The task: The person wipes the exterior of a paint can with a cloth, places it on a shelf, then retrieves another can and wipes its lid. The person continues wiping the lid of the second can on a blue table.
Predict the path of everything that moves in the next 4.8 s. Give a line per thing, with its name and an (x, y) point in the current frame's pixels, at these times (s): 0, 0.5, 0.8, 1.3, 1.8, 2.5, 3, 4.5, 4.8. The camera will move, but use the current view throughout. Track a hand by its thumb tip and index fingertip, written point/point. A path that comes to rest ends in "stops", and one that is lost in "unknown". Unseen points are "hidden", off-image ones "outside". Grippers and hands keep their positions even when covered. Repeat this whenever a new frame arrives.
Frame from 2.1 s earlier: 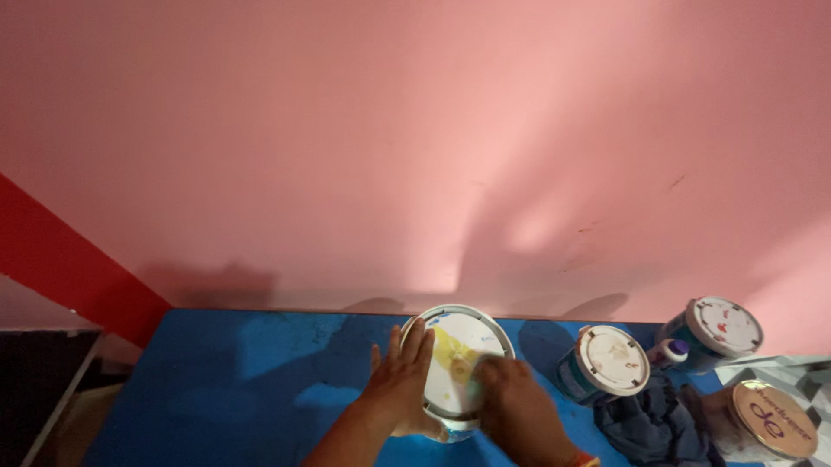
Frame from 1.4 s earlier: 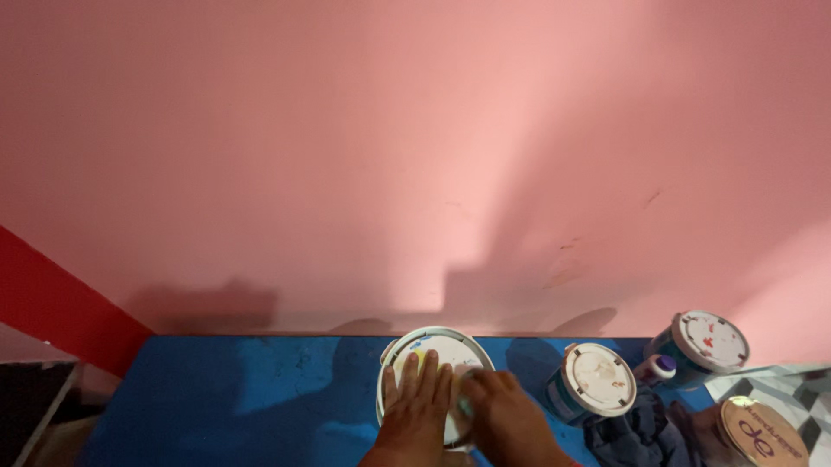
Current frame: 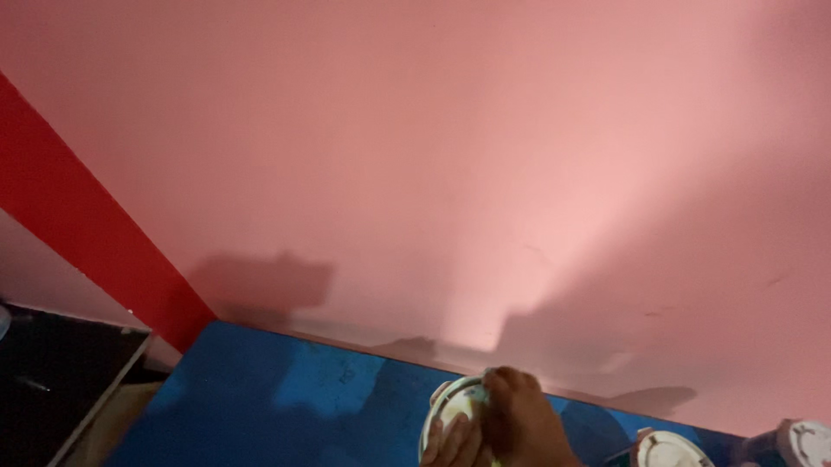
light green wiping cloth: (487, 387) (450, 406) (456, 413) (443, 405) (439, 406) (423, 418) (432, 407) (438, 379) (448, 372)
left hand: (483, 449)/(485, 440) (486, 447)/(490, 434) (487, 447)/(490, 432) (466, 465)/(468, 444) (458, 466)/(460, 442) outside/(459, 441) outside/(454, 439) stops
right hand: (486, 411)/(483, 372) (461, 411)/(449, 381) (471, 424)/(449, 397) (465, 415)/(441, 391) (460, 400)/(442, 379) (437, 415)/(419, 402) (440, 431)/(423, 391) (454, 385)/(435, 365) (453, 390)/(438, 363)

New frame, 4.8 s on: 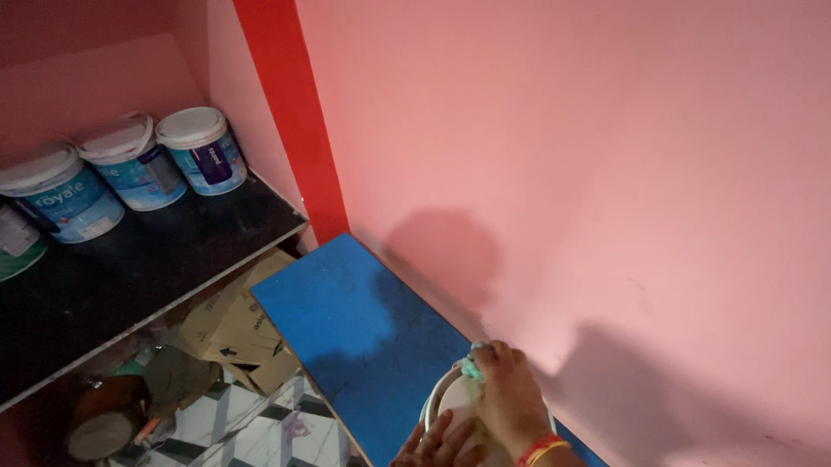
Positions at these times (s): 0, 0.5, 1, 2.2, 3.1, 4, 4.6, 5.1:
light green wiping cloth: (471, 366) (452, 398) (499, 382) (545, 431) outside outside (463, 457) (426, 462)
left hand: (460, 460)/(471, 439) (464, 459)/(473, 440) (469, 459)/(474, 439) outside/(490, 430) (482, 457)/(493, 416) (463, 438)/(480, 409) (449, 411)/(468, 384) (437, 409)/(465, 396)
right hand: (469, 383)/(465, 354) (468, 407)/(456, 379) (508, 400)/(499, 367) (550, 464)/(532, 420) outside/(490, 466) outside outside/(468, 447) outside/(433, 459)

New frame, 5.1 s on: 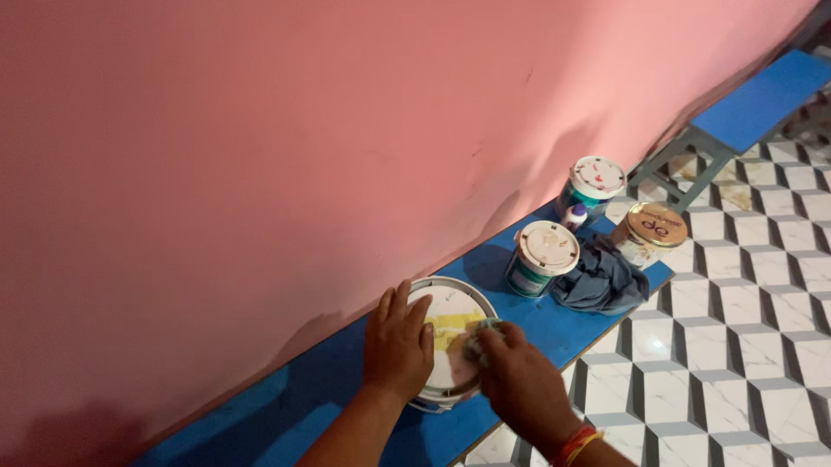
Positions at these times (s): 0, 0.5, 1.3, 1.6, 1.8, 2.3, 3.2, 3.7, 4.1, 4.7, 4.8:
light green wiping cloth: (478, 342) (456, 378) (461, 371) (456, 373) (475, 354) (457, 370) (455, 344) (457, 341) (457, 344) (461, 350) (459, 351)
right hand: (486, 375)/(477, 335) (461, 406)/(451, 373) (468, 403)/(457, 377) (460, 404)/(456, 373) (479, 379)/(475, 347) (467, 395)/(459, 370) (461, 382)/(443, 349) (458, 389)/(447, 363) (450, 383)/(444, 349) (467, 386)/(449, 357) (466, 392)/(446, 364)

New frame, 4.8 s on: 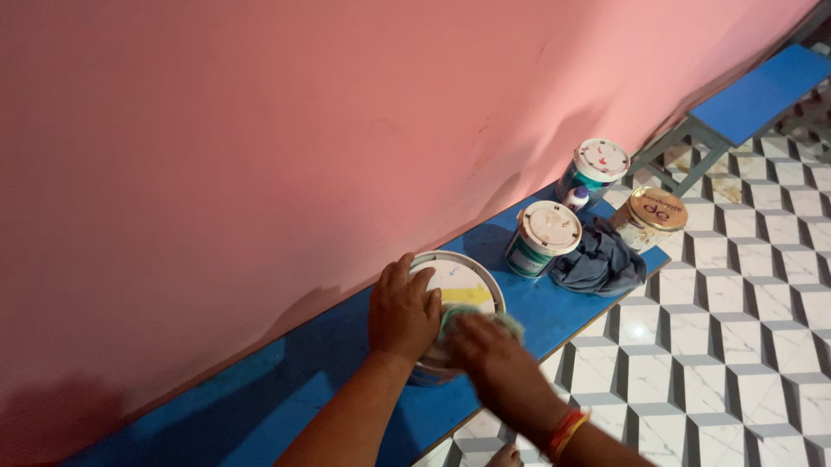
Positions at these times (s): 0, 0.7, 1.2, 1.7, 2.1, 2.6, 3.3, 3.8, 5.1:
light green wiping cloth: (465, 320) (459, 324) (478, 313) (451, 334) (457, 326) (478, 302) (474, 296) (451, 320) (458, 306)
right hand: (470, 360)/(452, 333) (465, 363)/(453, 345) (478, 341)/(473, 325) (455, 370)/(452, 359) (459, 362)/(454, 349) (476, 333)/(471, 319) (473, 332)/(466, 314) (450, 363)/(441, 331) (464, 339)/(457, 313)

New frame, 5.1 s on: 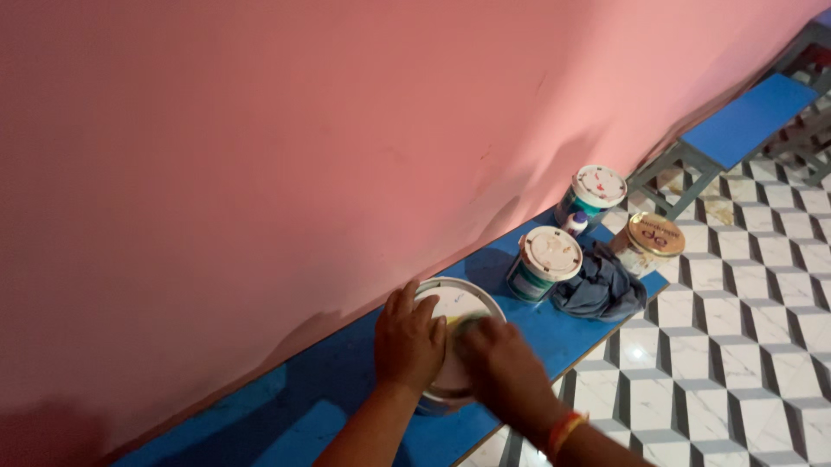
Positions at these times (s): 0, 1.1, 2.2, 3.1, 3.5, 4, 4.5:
light green wiping cloth: (467, 330) (458, 292) (442, 270) (419, 284) (419, 251) (424, 276) (442, 245)
left hand: (443, 321)/(434, 295) (441, 299)/(415, 278) (462, 332)/(399, 292) (471, 330)/(389, 290) (474, 331)/(393, 288) (473, 333)/(390, 292) (469, 335)/(386, 294)
right hand: (474, 364)/(467, 337) (479, 311)/(456, 294) (453, 290)/(441, 274) (432, 299)/(418, 290) (428, 282)/(417, 269) (430, 291)/(422, 279) (450, 275)/(437, 250)

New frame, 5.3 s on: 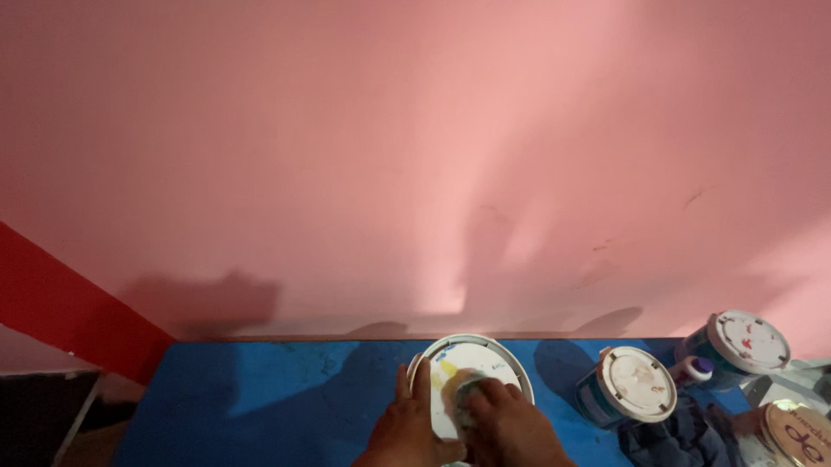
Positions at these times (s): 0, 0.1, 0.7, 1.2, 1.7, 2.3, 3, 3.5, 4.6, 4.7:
light green wiping cloth: (469, 393) (478, 382) (474, 387) (492, 372) (463, 392) (450, 402) (454, 368) (434, 361) (485, 355) (486, 388)
right hand: (473, 424)/(464, 388) (478, 416)/(474, 386) (478, 438)/(470, 390) (491, 407)/(491, 375) (470, 429)/(466, 398) (462, 430)/(456, 400) (449, 404)/(445, 377) (440, 389)/(433, 368) (492, 387)/(486, 353) (483, 419)/(481, 380)

